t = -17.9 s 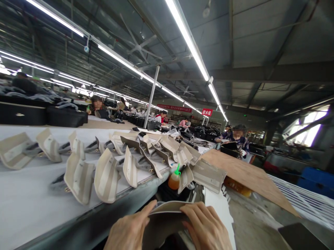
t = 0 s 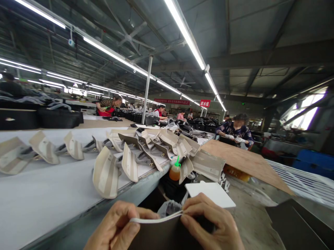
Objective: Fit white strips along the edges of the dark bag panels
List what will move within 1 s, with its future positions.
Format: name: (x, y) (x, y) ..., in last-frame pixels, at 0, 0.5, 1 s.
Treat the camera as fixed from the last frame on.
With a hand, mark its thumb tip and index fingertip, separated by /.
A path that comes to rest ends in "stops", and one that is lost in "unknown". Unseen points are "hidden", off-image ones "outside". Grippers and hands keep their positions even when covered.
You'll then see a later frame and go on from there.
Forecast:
beige curved bag flap with handle: (158, 218) (156, 236) (155, 221)
dark bag panel: (162, 237) (172, 244) (156, 239)
right hand: (183, 212)/(182, 222) (175, 225)/(179, 231) (176, 217)/(180, 226)

